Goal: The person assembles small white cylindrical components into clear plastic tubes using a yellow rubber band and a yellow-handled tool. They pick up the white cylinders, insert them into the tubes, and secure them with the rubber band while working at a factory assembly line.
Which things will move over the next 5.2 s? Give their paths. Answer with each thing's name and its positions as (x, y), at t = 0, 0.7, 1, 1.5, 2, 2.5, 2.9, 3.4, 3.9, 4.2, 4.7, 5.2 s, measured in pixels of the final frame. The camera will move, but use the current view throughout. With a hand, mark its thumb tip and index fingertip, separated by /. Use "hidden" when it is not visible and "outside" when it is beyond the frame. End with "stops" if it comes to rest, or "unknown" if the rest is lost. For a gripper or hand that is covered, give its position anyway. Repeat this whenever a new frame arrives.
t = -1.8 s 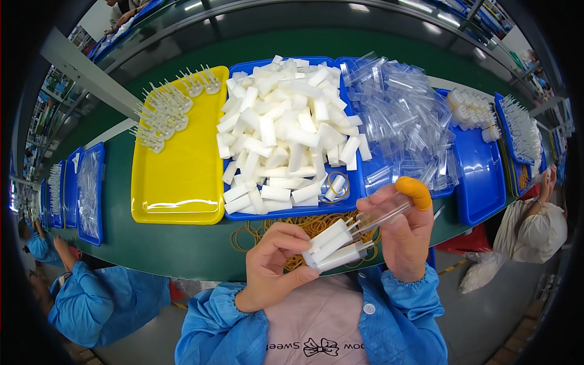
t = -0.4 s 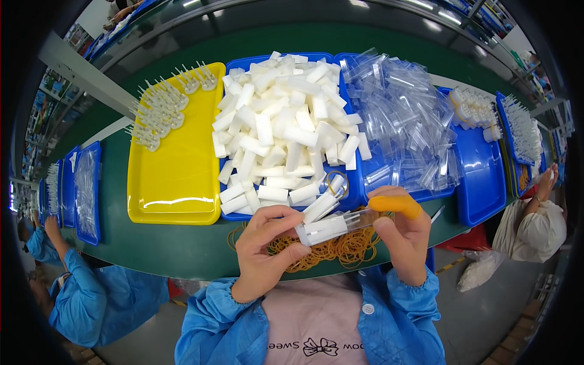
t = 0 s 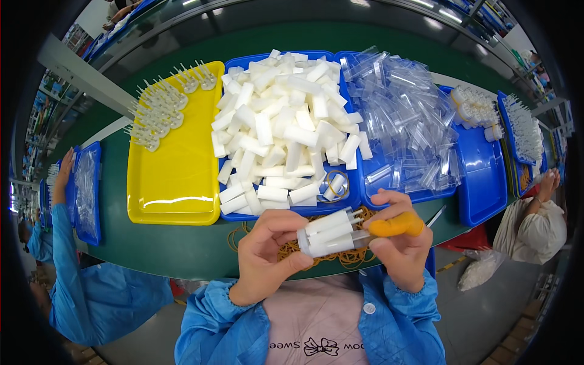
white pronged holder with foam pieces: (327, 235) (315, 229) (318, 230) (325, 239) (329, 240) (330, 242) (333, 255) (336, 264) (322, 256) (275, 246) (274, 245) (335, 262)
clear plastic sleeve: (345, 241) (321, 239) (323, 241) hidden hidden hidden hidden hidden hidden hidden hidden hidden
clear plastic sleeve: (380, 174) (380, 174) (378, 176) (379, 217) (365, 223) (360, 229) (347, 247) (339, 254) (321, 254) hidden hidden hidden
left hand: (312, 259)/(304, 223) (299, 250)/(291, 219) (300, 253)/(293, 223) (313, 269)/(299, 238) (320, 268)/(316, 232) (320, 269)/(314, 225) (322, 254)/(339, 222) (322, 259)/(353, 243) (311, 248)/(343, 233) (272, 245)/(305, 207) (308, 261)/(291, 209) (349, 267)/(339, 253)
right hand: (368, 244)/(372, 228) (392, 193)/(392, 176) (386, 183)/(383, 168) (376, 226)/(394, 185) (360, 233)/(377, 195) (365, 238)/(369, 203) (364, 242)/(359, 214) (324, 293)/(336, 219) (315, 281)/(315, 234) (347, 206)/(353, 191) (345, 208)/(350, 203) (324, 290)/(320, 275)

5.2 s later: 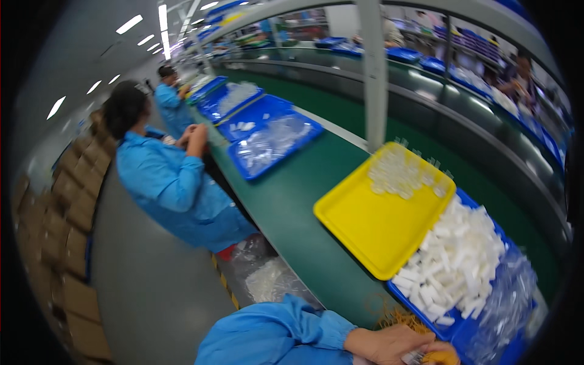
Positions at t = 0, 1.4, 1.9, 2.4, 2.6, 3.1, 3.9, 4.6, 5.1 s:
white pronged holder with foam pieces: (413, 358) hidden (418, 317) (411, 324) (413, 327) (409, 333) (405, 347) (406, 344) (406, 348)
yellow rubber band: hidden hidden hidden (412, 323) (413, 326) (403, 340) (402, 349) (401, 345) (403, 354)
metal tweezers: outside outside outside outside outside outside (451, 348) (456, 358) (456, 364)
left hand: outside/(419, 355) (432, 339)/(462, 318) (419, 331)/(436, 308) (417, 323)/(425, 302) (416, 330)/(424, 307) (409, 348)/(421, 319) (399, 364)/(424, 332) (396, 356)/(428, 328) (398, 362)/(423, 335)
right hand: (425, 361)/(426, 353) (409, 357)/(444, 338) outside outside outside outside (452, 345)/(442, 342) (458, 355)/(450, 350) (465, 362)/(457, 355)

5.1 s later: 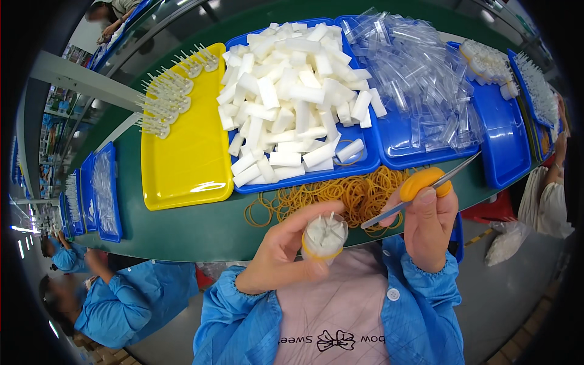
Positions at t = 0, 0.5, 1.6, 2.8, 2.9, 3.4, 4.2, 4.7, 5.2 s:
white pronged holder with foam pieces: (323, 239) (321, 238) (333, 255) (334, 241) (331, 239) (324, 237) (347, 226) (350, 229) (347, 232)
yellow rubber band: (321, 254) (321, 243) (326, 258) (334, 246) (333, 237) (325, 239) (348, 216) (351, 222) (348, 229)
metal tweezers: (422, 191) (418, 195) (408, 243) (440, 202) (438, 203) (456, 192) (461, 180) stops
left hand: (326, 268)/(332, 202) (315, 252)/(340, 204) (344, 280)/(361, 230) (321, 239)/(352, 214) (319, 228)/(351, 212) (308, 229)/(350, 209) (335, 207)/(365, 200) (337, 217)/(367, 211) (337, 224)/(358, 193)
right hand: (427, 190)/(403, 187) (421, 194)/(398, 190) (375, 262)/(367, 247) (452, 204)/(424, 199) (450, 205)/(421, 198) (445, 185)/(439, 177) (352, 268)/(366, 213) (346, 253)/(364, 198) (346, 263)/(366, 198)

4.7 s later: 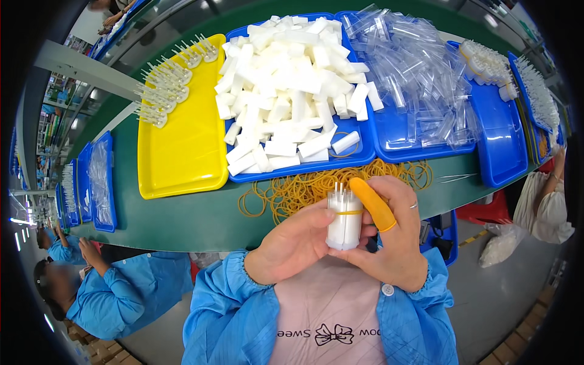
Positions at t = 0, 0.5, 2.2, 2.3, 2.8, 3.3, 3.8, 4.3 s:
white pronged holder with foam pieces: (344, 220) (340, 222) (341, 220) (339, 218) (339, 215) (341, 217) (347, 236) (374, 221)
yellow rubber band: (345, 213) (342, 219) (340, 222) (337, 220) (338, 216) (340, 217) (344, 239) (375, 221)
left hand: (331, 207)/(361, 203) (331, 213)/(352, 184) (340, 224)/(348, 178) (335, 221)/(343, 178) (336, 219)/(342, 176) (344, 228)/(344, 178) (334, 242)/(364, 208) (217, 148)/(207, 121)
right hand: (340, 244)/(359, 189) (339, 254)/(361, 188) (344, 241)/(351, 198) (339, 242)/(351, 193) (345, 236)/(350, 193) (346, 235)/(351, 199) (357, 274)/(357, 205) (379, 237)/(385, 194)

